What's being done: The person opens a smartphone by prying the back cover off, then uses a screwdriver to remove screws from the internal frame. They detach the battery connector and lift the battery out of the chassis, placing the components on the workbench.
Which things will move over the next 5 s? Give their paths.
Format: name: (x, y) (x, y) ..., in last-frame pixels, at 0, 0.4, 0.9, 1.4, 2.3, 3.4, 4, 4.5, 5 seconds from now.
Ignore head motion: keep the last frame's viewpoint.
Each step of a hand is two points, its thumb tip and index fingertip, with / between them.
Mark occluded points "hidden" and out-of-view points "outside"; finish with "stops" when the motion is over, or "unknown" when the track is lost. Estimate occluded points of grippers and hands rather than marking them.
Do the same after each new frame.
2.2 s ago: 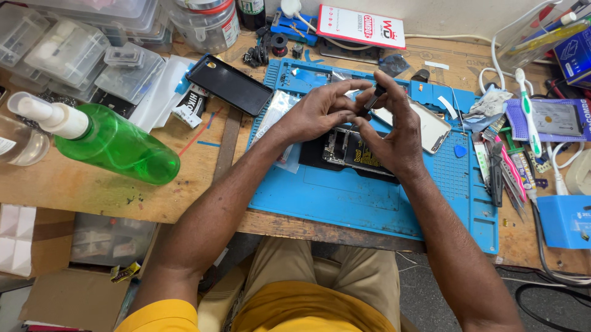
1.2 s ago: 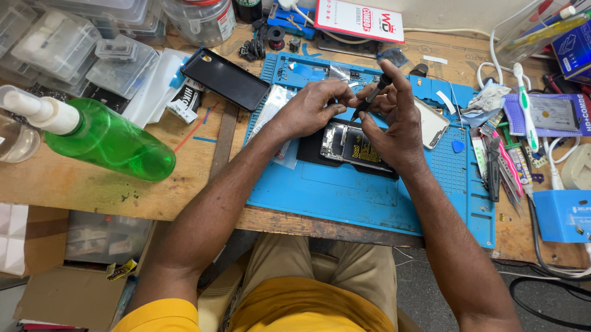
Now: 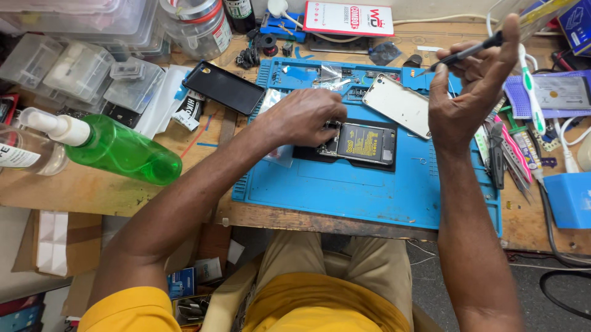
black and silver precision screwdriver: (459, 55) (391, 82) (380, 85) (374, 84) (371, 86) (371, 88) (390, 82) (403, 82) (409, 81)
left hand: (330, 132)/(334, 125) (325, 166)/(333, 121) (322, 162)/(327, 117) (323, 162)/(328, 118) (324, 161)/(328, 119) (325, 145)/(328, 121) (326, 140)/(332, 137) (338, 133)/(332, 132) (326, 133)/(337, 128)
right hand: (445, 78)/(507, 44) (380, 91)/(421, 49) (367, 90)/(397, 49) (358, 95)/(382, 58) (355, 97)/(379, 60) (359, 94)/(383, 58) (384, 79)/(414, 48) (397, 79)/(432, 46) (407, 76)/(445, 43)

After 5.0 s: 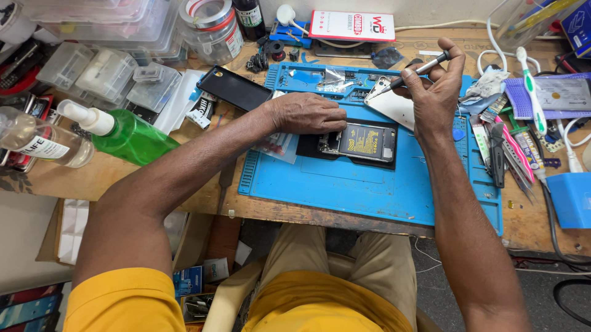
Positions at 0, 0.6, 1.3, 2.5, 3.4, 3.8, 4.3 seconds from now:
black and silver precision screwdriver: (408, 77) (412, 75) (431, 79) hidden hidden (341, 91) (360, 92)
left hand: (329, 127)/(340, 122) (330, 126)/(329, 119) (339, 137)/(344, 100) (312, 161)/(320, 121) (312, 161)/(320, 119) (308, 164)/(320, 119) (301, 165)/(307, 119)
right hand: (406, 72)/(442, 41) (410, 70)/(449, 37) (419, 76)/(438, 39) (338, 126)/(309, 111) (341, 134)/(314, 123) (330, 100)/(328, 85) (351, 92)/(358, 79)

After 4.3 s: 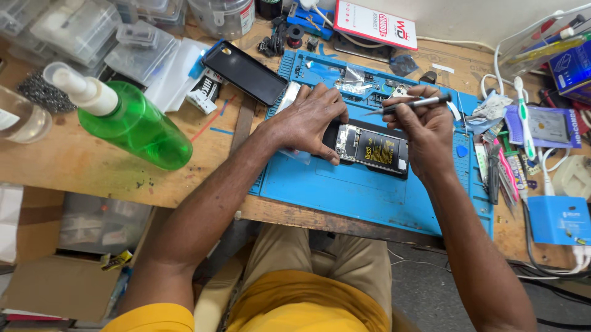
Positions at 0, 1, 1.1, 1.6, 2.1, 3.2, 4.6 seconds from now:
black and silver precision screwdriver: (409, 105) (368, 99) (369, 98) (365, 97) (368, 96) (373, 100) (527, 68)
left hand: (331, 171)/(340, 123) (331, 166)/(338, 123) (331, 167)/(339, 123) (362, 116)/(365, 79) (361, 114)/(371, 78) (358, 116)/(370, 88) (426, 129)/(427, 125)
right hand: (401, 105)/(408, 92) (354, 109)/(372, 69) (357, 111)/(366, 65) (357, 108)/(369, 69) (363, 107)/(373, 69) (364, 112)/(387, 60) (497, 72)/outside

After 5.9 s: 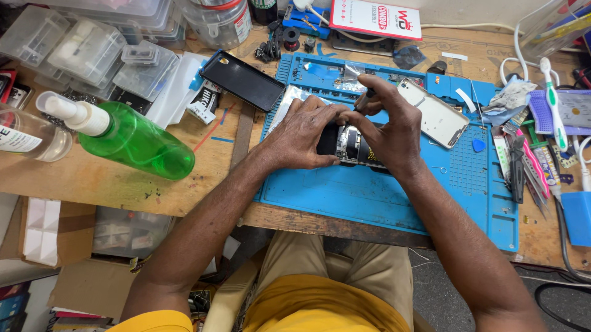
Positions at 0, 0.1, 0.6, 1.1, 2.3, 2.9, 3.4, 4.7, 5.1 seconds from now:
black and silver precision screwdriver: (362, 102) (358, 103) (359, 100) (355, 103) (359, 103) (368, 100) (361, 109) (349, 117) (350, 117)
left hand: (332, 167)/(347, 112) (331, 167)/(348, 108) (353, 116)/(366, 68) (358, 129)/(364, 89) (354, 129)/(364, 89) (337, 144)/(342, 127) (332, 172)/(345, 122) (335, 138)/(359, 95) (353, 142)/(369, 95)
right hand: (345, 115)/(363, 77) (347, 114)/(356, 74) (351, 122)/(363, 76) (358, 118)/(360, 83) (352, 118)/(362, 70) (358, 117)/(382, 62) (353, 124)/(365, 79) (343, 132)/(348, 90) (345, 137)/(358, 95)

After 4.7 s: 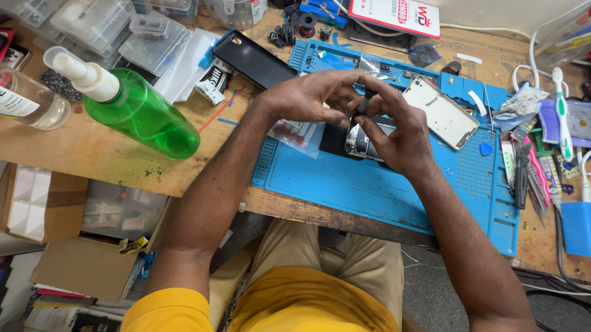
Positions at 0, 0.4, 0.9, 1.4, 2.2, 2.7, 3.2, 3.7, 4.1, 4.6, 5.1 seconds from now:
black and silver precision screwdriver: (363, 105) (364, 105) (368, 102) (369, 106) (369, 105) (387, 92) (584, 52) (449, 76) (386, 107) (379, 114) (372, 123)
left hand: (346, 126)/(374, 84) (364, 132)/(385, 85) (359, 126)/(383, 80) (358, 131)/(383, 81) (362, 137)/(380, 92) (343, 131)/(350, 119) (405, 99)/(403, 97) (372, 124)/(383, 99) (344, 157)/(353, 115) stops
right hand: (355, 120)/(366, 76) (357, 125)/(377, 81) (357, 117)/(375, 81) (363, 115)/(376, 75) (361, 118)/(377, 70) (376, 105)/(415, 54) (544, 61)/outside (435, 83)/(492, 40) (374, 116)/(396, 75) (367, 124)/(381, 88) (355, 138)/(371, 101)

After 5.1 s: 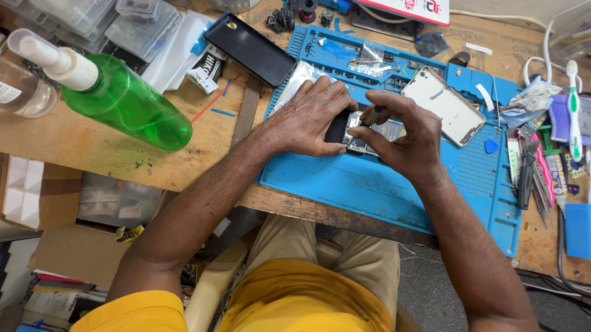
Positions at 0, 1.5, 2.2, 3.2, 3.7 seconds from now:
black and silver precision screwdriver: (370, 118) (363, 121) (351, 126) (357, 125) (382, 120)
left hand: (337, 154)/(350, 107) (351, 148)/(379, 107) (342, 154)/(374, 108) (339, 123)/(344, 113) (332, 141)/(341, 134)
right hand: (352, 133)/(370, 95) (349, 135)/(367, 91) (346, 143)/(355, 103) (346, 141)/(380, 90) (368, 131)/(430, 89)

